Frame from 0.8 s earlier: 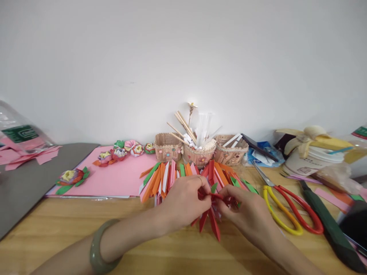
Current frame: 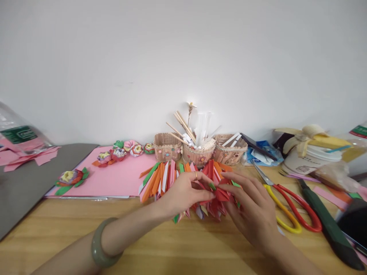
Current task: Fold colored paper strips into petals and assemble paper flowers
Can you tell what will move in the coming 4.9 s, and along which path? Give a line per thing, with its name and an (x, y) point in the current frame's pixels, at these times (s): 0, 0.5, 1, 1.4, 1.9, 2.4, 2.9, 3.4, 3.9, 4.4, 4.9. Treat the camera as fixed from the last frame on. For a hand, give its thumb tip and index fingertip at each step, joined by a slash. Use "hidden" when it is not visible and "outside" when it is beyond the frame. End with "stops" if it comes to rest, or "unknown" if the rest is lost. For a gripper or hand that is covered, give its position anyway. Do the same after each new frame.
left hand: (215, 197)/(215, 188) (210, 189)/(215, 185) (215, 190)/(217, 188) (209, 183)/(214, 188) (206, 181)/(211, 185) (205, 181)/(211, 189) (210, 182)/(203, 181) (212, 189)/(213, 185) (213, 192)/(221, 184) (212, 195)/(222, 193) (218, 198)/(216, 198)
right hand: (226, 194)/(219, 188) (224, 194)/(223, 187) (224, 198)/(219, 194) (224, 197)/(222, 196) (228, 193)/(226, 194) (228, 199)/(226, 201) (245, 185)/(237, 186) (223, 189)/(218, 186) (226, 193)/(225, 188) (227, 197)/(224, 194) (229, 197)/(224, 193)

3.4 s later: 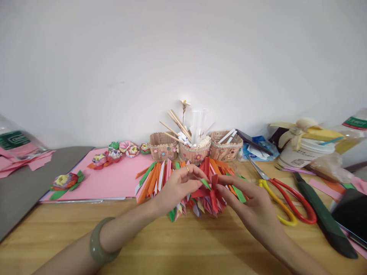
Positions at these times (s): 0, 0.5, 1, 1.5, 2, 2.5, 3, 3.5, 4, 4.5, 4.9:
red and green paper flower: (209, 189) (212, 186) (213, 190) (214, 190) (217, 196) (214, 214) (211, 201) (210, 196) (210, 198) (212, 195) (210, 187)
left hand: (207, 186)/(207, 182) (208, 188)/(215, 181) (207, 191)/(215, 189) (212, 195)/(210, 195) (215, 199)/(211, 198) (213, 206)/(209, 194) (206, 190)/(207, 196) (205, 191)/(208, 192) (205, 193)/(206, 191) (209, 186)/(210, 182) (204, 183)/(211, 186)
right hand: (218, 185)/(213, 183) (221, 190)/(219, 185) (221, 193)/(218, 191) (223, 193)/(217, 190) (221, 200)/(221, 207) (214, 202)/(221, 204) (219, 197)/(218, 201) (218, 192)/(215, 192) (219, 196)/(216, 199) (223, 188)/(219, 188) (214, 189)/(216, 200)

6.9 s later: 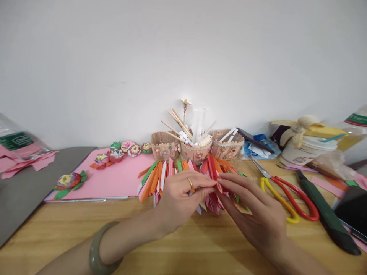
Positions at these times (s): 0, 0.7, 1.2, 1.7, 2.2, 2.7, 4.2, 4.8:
red and green paper flower: (218, 189) (223, 182) (223, 181) (223, 182) (222, 183) (216, 192) (210, 204) (212, 200)
left hand: (213, 189)/(219, 186) (214, 193)/(226, 187) (209, 192)/(224, 188) (209, 190)/(224, 186) (210, 185)/(222, 186) (216, 193)/(214, 191) (208, 190)/(211, 191) (210, 187)/(210, 185)
right hand: (224, 192)/(218, 183) (231, 187)/(229, 184) (231, 184)/(227, 181) (230, 183)/(226, 180) (229, 185)/(223, 181) (223, 189)/(220, 188) (220, 193)/(216, 193) (220, 191)/(218, 194)

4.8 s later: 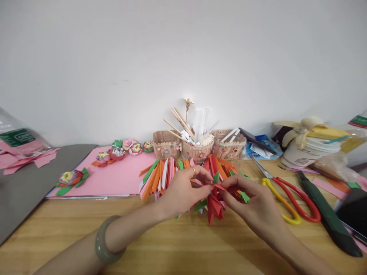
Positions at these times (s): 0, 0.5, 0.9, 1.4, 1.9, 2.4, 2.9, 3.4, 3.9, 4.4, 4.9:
red and green paper flower: (214, 199) (215, 196) (212, 187) (211, 187) (208, 182) (206, 183) (213, 192) (217, 193) (217, 192) (219, 199) (220, 199)
left hand: (213, 187)/(212, 184) (210, 180)/(217, 173) (208, 174)/(210, 175) (204, 172)/(206, 172) (197, 168)/(198, 167) (195, 162)/(196, 166) (206, 178)/(212, 175) (222, 194)/(220, 185) (221, 195)/(220, 189) (220, 195)/(226, 190) (221, 198)/(225, 194)
right hand: (222, 191)/(220, 194) (224, 194)/(222, 194) (223, 183)/(221, 189) (219, 183)/(227, 201) (216, 185)/(223, 202) (227, 173)/(221, 177) (221, 189)/(217, 184) (231, 193)/(224, 188) (231, 195)/(222, 191) (228, 198)/(224, 199) (225, 198)/(225, 203)

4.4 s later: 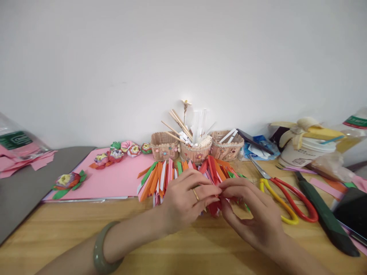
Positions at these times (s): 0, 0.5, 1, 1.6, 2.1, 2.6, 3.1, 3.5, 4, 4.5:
red and green paper flower: (217, 200) (217, 200) (214, 210) (214, 204) (215, 204) (217, 208) (217, 214) (212, 210) stops
left hand: (217, 196)/(223, 191) (218, 199)/(222, 195) (226, 206)/(220, 196) (220, 198)/(218, 194) (217, 197)/(216, 194) (221, 202)/(215, 197) (219, 201)/(213, 198) (214, 196)/(212, 196) (215, 197)/(213, 195) (212, 194)/(212, 191)
right hand: (225, 199)/(222, 200) (222, 200)/(223, 204) (220, 203)/(226, 207) (220, 199)/(226, 204) (220, 200)/(226, 205) (220, 202)/(226, 206) (219, 200)/(222, 204) (217, 200)/(218, 204) (218, 198)/(217, 201) (220, 194)/(217, 195)

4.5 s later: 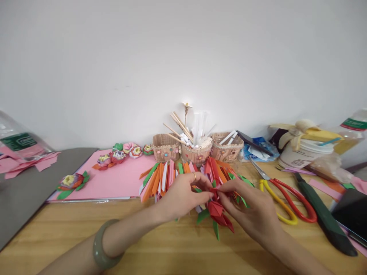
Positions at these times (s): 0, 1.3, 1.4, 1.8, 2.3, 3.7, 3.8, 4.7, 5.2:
red and green paper flower: (215, 209) (212, 202) (214, 202) (216, 196) (213, 191) (213, 204) (214, 205) (216, 196) (216, 196)
left hand: (212, 194)/(212, 191) (207, 193)/(210, 197) (207, 194)/(211, 195) (214, 188)/(214, 185) (208, 182)/(212, 185) (212, 189)/(210, 188) (214, 193)/(211, 189) (208, 191)/(216, 194) (210, 191)/(216, 196)
right hand: (221, 194)/(218, 196) (219, 195)/(219, 198) (221, 196)/(219, 199) (225, 188)/(221, 190) (217, 186)/(225, 201) (221, 184)/(215, 184) (220, 186)/(216, 184) (222, 202)/(217, 191) (222, 200)/(219, 194)

